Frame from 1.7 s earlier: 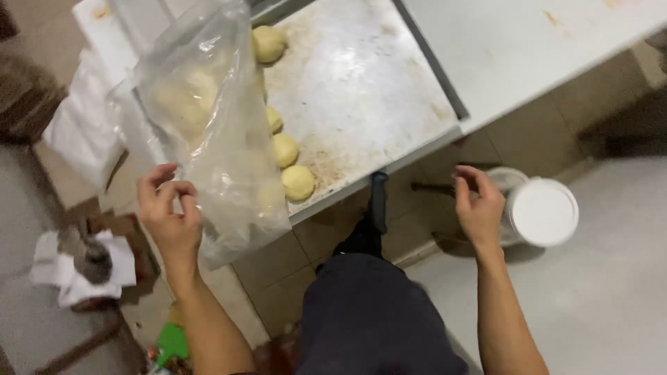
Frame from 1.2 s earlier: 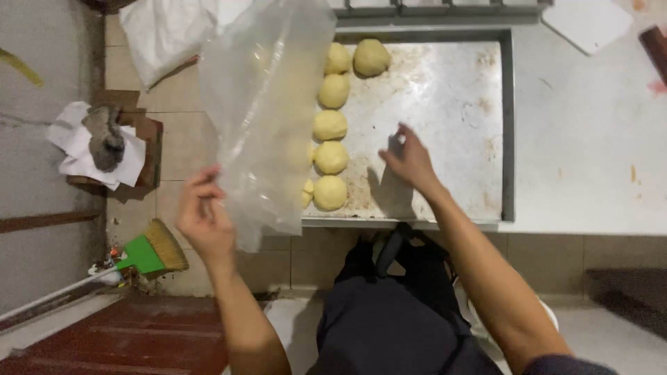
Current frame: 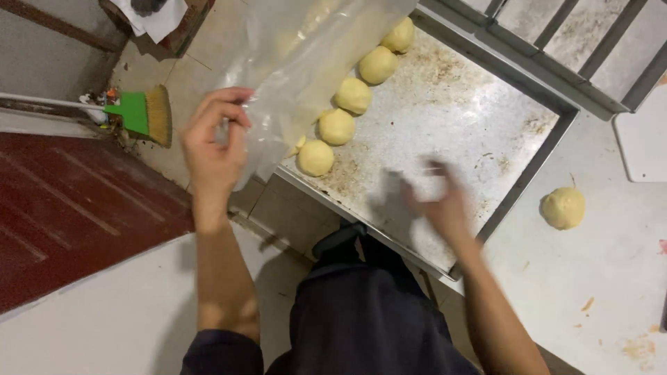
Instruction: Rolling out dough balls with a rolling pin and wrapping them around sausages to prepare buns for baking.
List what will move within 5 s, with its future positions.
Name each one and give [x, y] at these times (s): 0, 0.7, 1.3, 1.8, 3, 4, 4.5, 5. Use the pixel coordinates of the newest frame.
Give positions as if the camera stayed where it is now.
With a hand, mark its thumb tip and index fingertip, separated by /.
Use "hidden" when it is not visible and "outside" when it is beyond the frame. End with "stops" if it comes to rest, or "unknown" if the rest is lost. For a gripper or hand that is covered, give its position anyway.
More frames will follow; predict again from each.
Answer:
clear plastic sheet: [292, 63] [341, 56] [383, 233] stops
yellow dough ball: [316, 157] [375, 206] [506, 355] outside [576, 303] stops
round metal stool: [404, 314] [404, 314] [404, 314] [404, 314] [404, 314] [413, 295] [418, 302] [411, 294]
left hand: [237, 115]/[247, 129] [316, 156]/[315, 174] [485, 283]/[501, 290] [506, 342]/[518, 345] [572, 297]/[584, 293] [439, 287]/[430, 280] [451, 283]/[443, 279] [427, 264]/[426, 273]
right hand: [401, 192]/[427, 159] [374, 214]/[373, 192] [508, 361]/[521, 354] outside [646, 345]/[638, 340] [605, 348]/[602, 346] [601, 350]/[601, 350] [599, 349]/[601, 350]

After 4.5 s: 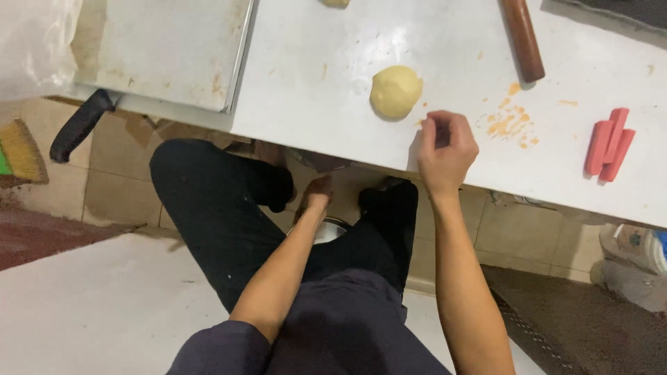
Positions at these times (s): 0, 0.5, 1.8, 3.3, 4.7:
yellow dough ball: [396, 92] [396, 92] [396, 92] [396, 92] [392, 58]
wooden rolling pin: [521, 35] [521, 35] [521, 35] [521, 35] outside
white lidded plastic tub: hidden hidden [324, 253] [322, 231] [322, 231]
left hand: [330, 177]/[329, 182] [317, 179]/[322, 190] [338, 244]/[338, 249] [350, 29]/outside [409, 118]/[403, 66]
right hand: [430, 117]/[430, 117] [432, 120]/[432, 118] [434, 108]/[435, 108] [488, 58]/[499, 38] [503, 21]/[525, 6]

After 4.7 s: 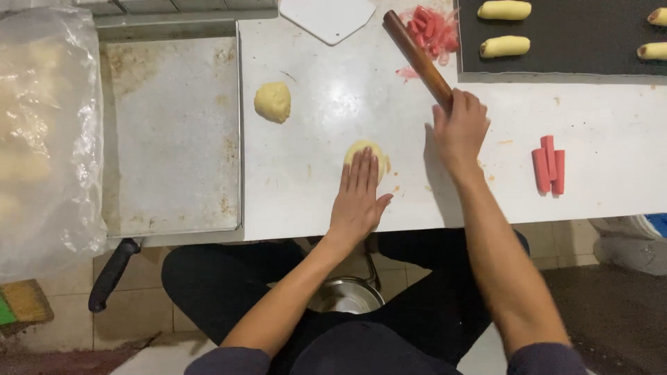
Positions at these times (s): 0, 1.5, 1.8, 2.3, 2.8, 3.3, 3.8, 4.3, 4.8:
yellow dough ball: [367, 160] [367, 139] [362, 132] stops
wooden rolling pin: [425, 69] [360, 118] [358, 114] [371, 104] [369, 136] [364, 189] [360, 164] [357, 190] [376, 90]
left hand: [393, 197]/[376, 161] [372, 176]/[366, 140] [358, 137]/[360, 114] [348, 107]/[343, 84] [361, 122]/[351, 103] [347, 212]/[337, 183] [351, 129]/[334, 105] [340, 195]/[333, 177] [361, 84]/[343, 58]
right hand: [437, 110]/[449, 97] [385, 121]/[386, 101] [386, 111]/[391, 97] [396, 117]/[397, 93] [398, 135]/[402, 119] [381, 214]/[393, 187] [385, 134]/[398, 113] [388, 208]/[391, 187] [396, 101]/[401, 72]

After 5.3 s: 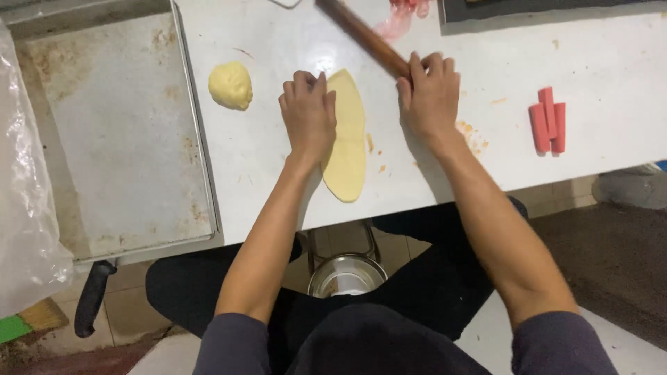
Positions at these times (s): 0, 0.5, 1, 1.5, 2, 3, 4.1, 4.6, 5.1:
yellow dough ball: [345, 135] [341, 154] [363, 227] [315, 136] [324, 148] [322, 155] [323, 162] [329, 155] [329, 157]
wooden rolling pin: [373, 44] [407, 53] stops
left hand: [327, 93]/[326, 87] [330, 101]/[326, 97] [339, 236]/[335, 221] [301, 169]/[296, 166] [336, 219]/[314, 203] [330, 224]/[330, 205] [314, 157]/[304, 124] [326, 217]/[313, 176] [324, 205]/[319, 177]
right hand: [401, 84]/[405, 61] [347, 104]/[354, 90] [378, 231]/[379, 216] [351, 156]/[353, 151] [342, 225]/[343, 198] [344, 231]/[329, 208] [336, 143]/[330, 112] [349, 200]/[353, 162] [527, 156]/[541, 150]

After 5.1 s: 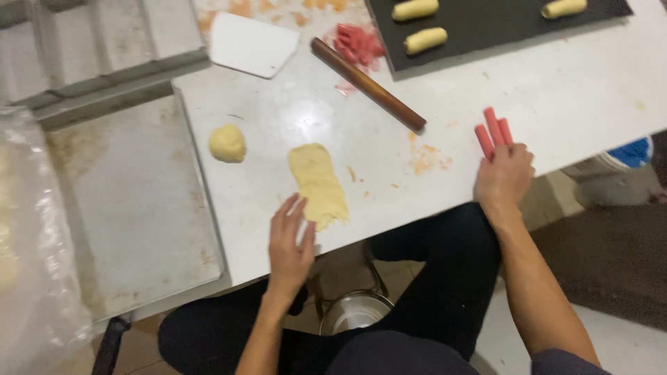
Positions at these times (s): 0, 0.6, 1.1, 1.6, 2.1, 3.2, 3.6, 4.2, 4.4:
yellow dough ball: [318, 185] [318, 185] [318, 185] [315, 192] [313, 187] [311, 190] [313, 200] [313, 211] [311, 217]
red sausage: [486, 144] [333, 204] [300, 150] [303, 153] hidden hidden hidden hidden hidden
left hand: [312, 223]/[305, 200] [335, 208]/[335, 193] [293, 156]/[291, 146] [300, 163]/[296, 154] [314, 183]/[307, 167] [318, 202]/[308, 183] [322, 222]/[312, 204] [322, 232]/[316, 216] [322, 243]/[315, 224]
right hand: [483, 162]/[493, 155] [359, 209]/[352, 200] [309, 152]/[304, 144] [312, 157]/[308, 147] [315, 173]/[308, 163] [322, 192]/[311, 183] [327, 215]/[315, 206] [337, 225]/[316, 217] [336, 234]/[324, 217]

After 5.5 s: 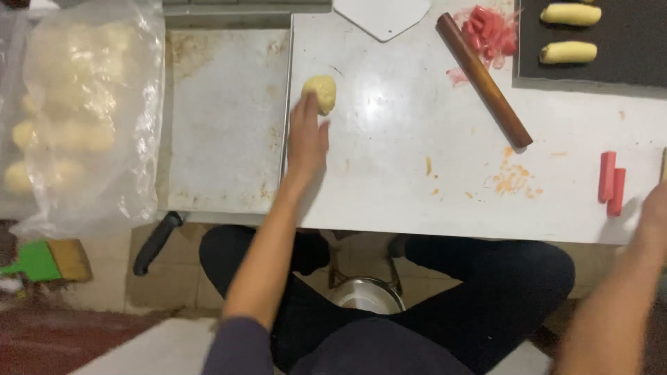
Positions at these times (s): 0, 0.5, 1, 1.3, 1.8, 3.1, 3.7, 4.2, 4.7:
yellow dough ball: [320, 94] [374, 134] [390, 172] [380, 176] [380, 166] [378, 155] stops
wooden rolling pin: [484, 80] [484, 80] [484, 80] [484, 80] [465, 93] [387, 111] [385, 150] [372, 194] [370, 164]
left hand: [323, 122]/[313, 92] [379, 149]/[365, 113] [393, 174]/[385, 158] [379, 180]/[363, 150] [404, 202]/[402, 164] [364, 131]/[353, 100] [369, 114]/[354, 91] [361, 221]/[345, 188] [357, 131]/[339, 105]
right hand: outside/[656, 156] [498, 214]/[512, 196] [409, 162]/[398, 159] [431, 160]/[456, 139] [486, 124]/[494, 113] [408, 130]/[411, 101] [408, 120]/[416, 101] [401, 229]/[414, 205] [407, 140]/[416, 115]

